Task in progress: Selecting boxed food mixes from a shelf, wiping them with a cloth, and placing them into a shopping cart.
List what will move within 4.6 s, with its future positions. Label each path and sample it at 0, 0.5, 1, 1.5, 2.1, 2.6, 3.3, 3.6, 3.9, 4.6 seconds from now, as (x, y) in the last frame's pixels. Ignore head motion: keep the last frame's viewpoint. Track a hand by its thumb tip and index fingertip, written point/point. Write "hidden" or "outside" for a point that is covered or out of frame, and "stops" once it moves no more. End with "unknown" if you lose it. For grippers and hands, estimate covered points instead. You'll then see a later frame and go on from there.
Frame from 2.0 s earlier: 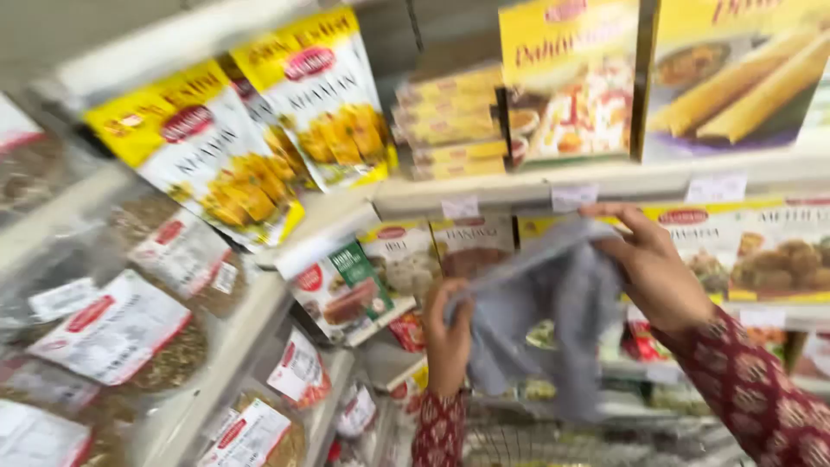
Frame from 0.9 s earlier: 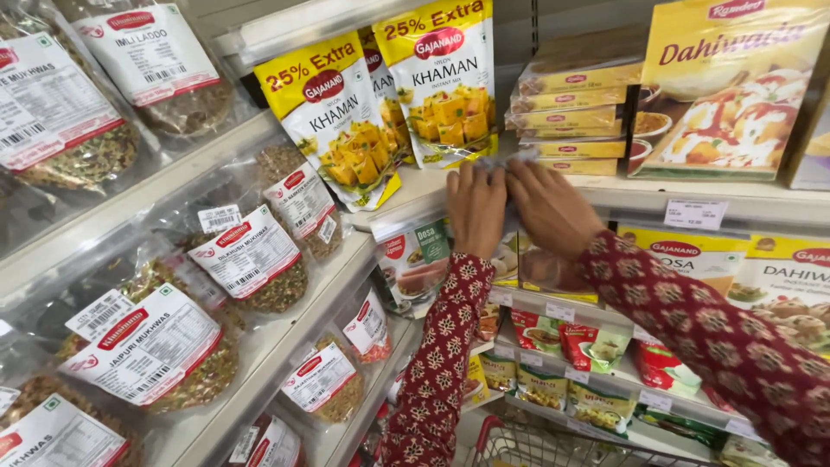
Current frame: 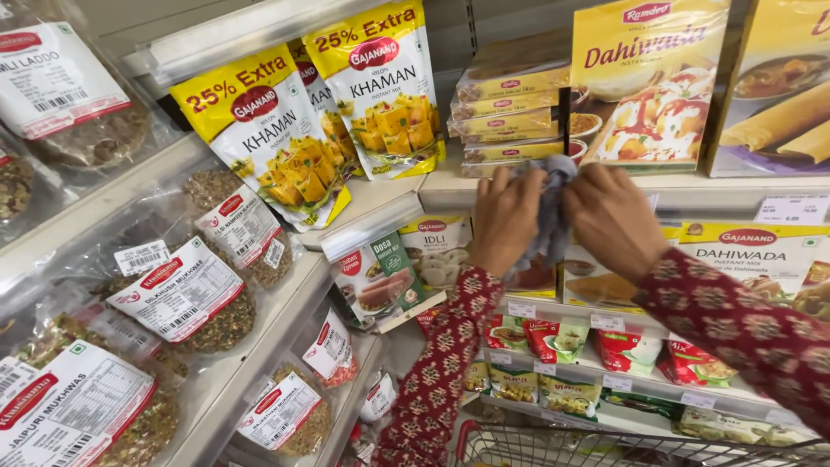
grey cloth: (550, 201) (660, 206) (639, 219) (700, 212) outside outside outside outside outside (707, 156)
left hand: (534, 193)/(543, 179) (657, 207)/(656, 181) (592, 191)/(607, 165) (652, 192)/(647, 176) (801, 192)/(798, 175) outside outside outside outside outside
right hand: (579, 210)/(577, 198) (685, 195)/(703, 186) (680, 196)/(677, 177) (665, 218)/(674, 174) outside outside outside outside outside outside

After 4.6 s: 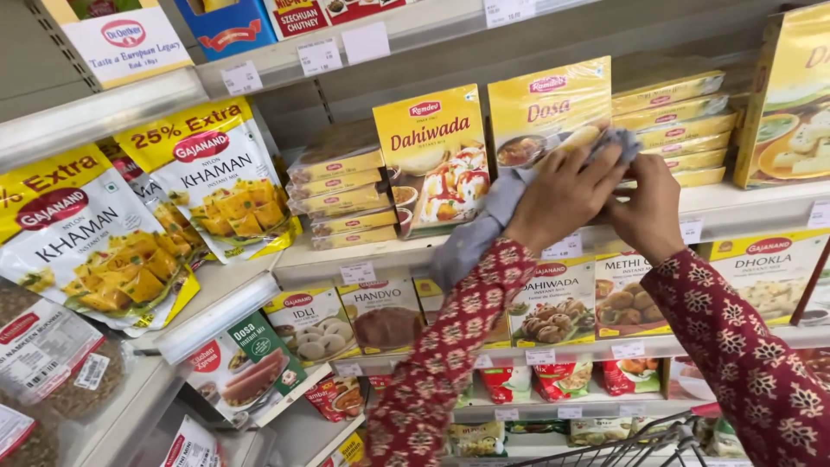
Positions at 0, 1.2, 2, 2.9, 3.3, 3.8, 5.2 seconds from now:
grey cloth: (499, 214) (427, 257) (407, 311) (338, 368) (408, 433) outside (466, 452)
yellow Dalwada mix box: hidden hidden hidden hidden outside outside (489, 459)
left hand: (604, 180)/(623, 154) (459, 170)/(472, 142) (400, 245)/(415, 229) (290, 277)/(292, 268) (424, 443)/(393, 412) outside outside
right hand: (600, 189)/(615, 165) (480, 219)/(466, 199) (485, 220)/(488, 196) (505, 227)/(499, 213) (465, 405)/(468, 376) outside outside

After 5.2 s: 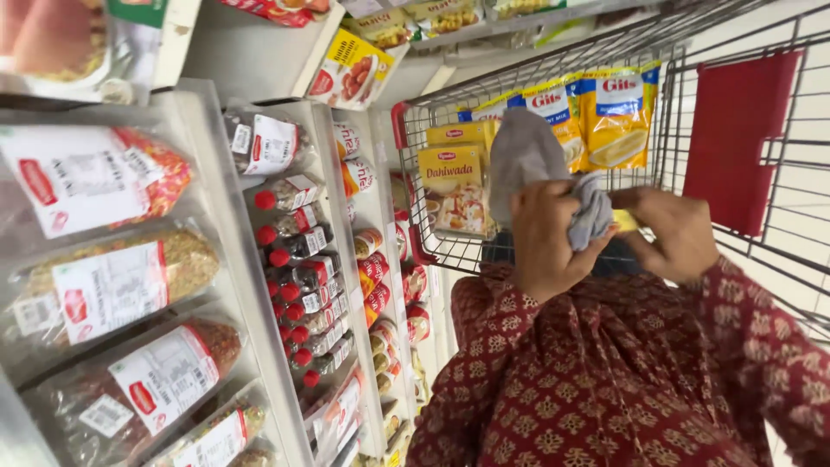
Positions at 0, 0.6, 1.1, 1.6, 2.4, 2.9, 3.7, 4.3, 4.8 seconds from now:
grey cloth: (542, 175) (512, 258) (629, 295) (549, 245) (595, 298) (688, 291) (614, 313) (623, 312) (618, 283)
yellow Dalwada mix box: (620, 221) (650, 270) (659, 244) (714, 313) (796, 360) (653, 306) (767, 311) outside (803, 328)
left hand: (613, 230)/(585, 204) (521, 266)/(493, 229) (666, 325)/(668, 281) (543, 265)/(530, 237) (626, 351)/(610, 309) (697, 344)/(695, 265) (615, 311)/(646, 315) (633, 322)/(626, 290) (621, 302)/(600, 242)
right hand: (617, 225)/(616, 212) (690, 215)/(668, 196) (706, 213)/(680, 225) (726, 212)/(669, 211) (710, 219)/(709, 183) (631, 237)/(610, 203) (704, 233)/(635, 172) outside outside/(770, 225)

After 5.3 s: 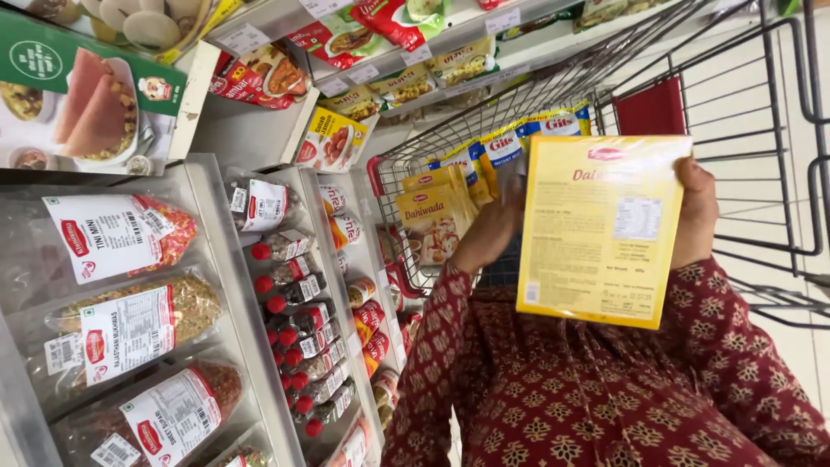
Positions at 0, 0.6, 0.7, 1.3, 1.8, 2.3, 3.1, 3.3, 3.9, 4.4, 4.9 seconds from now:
grey cloth: (515, 175) (496, 196) (493, 199) (475, 219) (475, 219) (475, 219) (475, 219) (475, 219) (475, 219) (475, 219) (480, 131)
yellow Dalwada mix box: (600, 230) (510, 204) (504, 202) (386, 101) outside outside outside outside hidden hidden hidden
left hand: (526, 181)/(527, 182) (548, 241)/(512, 194) (510, 239)/(472, 193) (365, 167)/(322, 108) outside unknown
right hand: (691, 161)/(637, 150) (526, 193)/(509, 160) (529, 195)/(510, 165) (450, 152)/(411, 45) unknown

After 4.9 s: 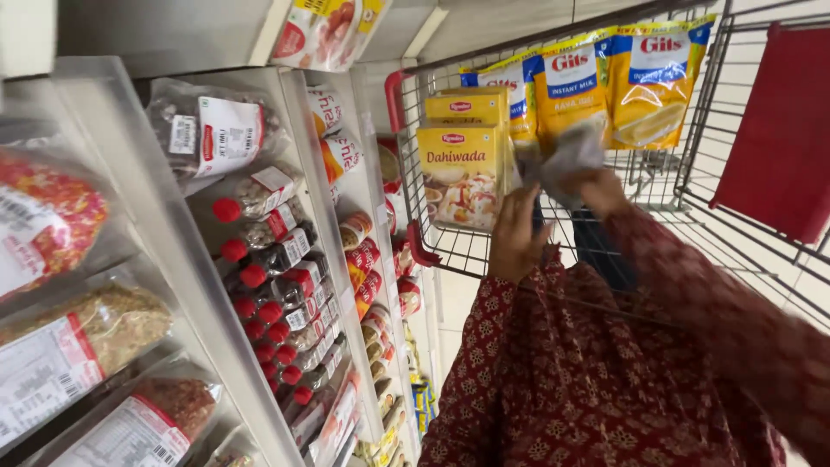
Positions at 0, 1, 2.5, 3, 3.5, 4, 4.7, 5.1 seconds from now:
grey cloth: (567, 158) (471, 287) (476, 305) (565, 338) (551, 331) (529, 341) (592, 223) (633, 263)
yellow Dahiwada mix box: (460, 176) (545, 219) (587, 273) (593, 234) (604, 217) (610, 218) (585, 265) (641, 289)
left hand: (546, 208)/(536, 182) (499, 237)/(477, 198) (464, 213)/(461, 205) (630, 316)/(627, 287) (553, 270)/(521, 258) (508, 292)/(502, 264) (568, 196)/(582, 170) (639, 242)/(619, 193)
right hand: (579, 187)/(565, 181) (562, 222)/(574, 196) (629, 262)/(655, 245) (657, 209)/(621, 220) (653, 196)/(618, 199) (646, 206)/(612, 200) (611, 214)/(594, 188) (662, 210)/(595, 195)

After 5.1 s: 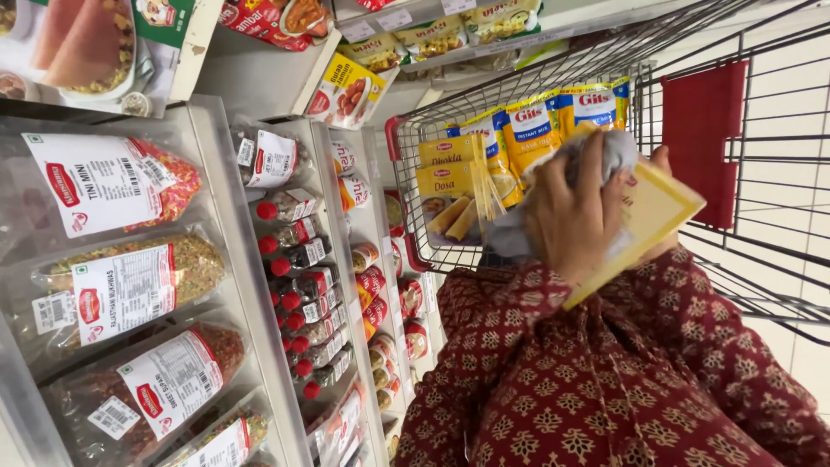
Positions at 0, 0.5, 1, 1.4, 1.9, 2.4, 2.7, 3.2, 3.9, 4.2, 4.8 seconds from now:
grey cloth: (590, 162) (514, 233) (516, 210) hidden hidden hidden (543, 297) hidden hidden hidden hidden
yellow Dahiwada mix box: (629, 221) (604, 210) (584, 218) (604, 181) (618, 171) (551, 183) (567, 152) outside hidden hidden hidden
left hand: (618, 177)/(591, 137) (543, 218)/(544, 212) (502, 194)/(509, 180) (534, 202)/(548, 196) (598, 270)/(580, 188) (523, 226)/(501, 191) (532, 210)/(486, 132) (585, 37)/outside unknown
right hand: (644, 159)/(582, 158) (660, 167)/(614, 159) (607, 199)/(600, 190) (640, 175)/(625, 168) (607, 179)/(653, 168) (573, 228)/(617, 148) (586, 234)/(623, 142) outside unknown

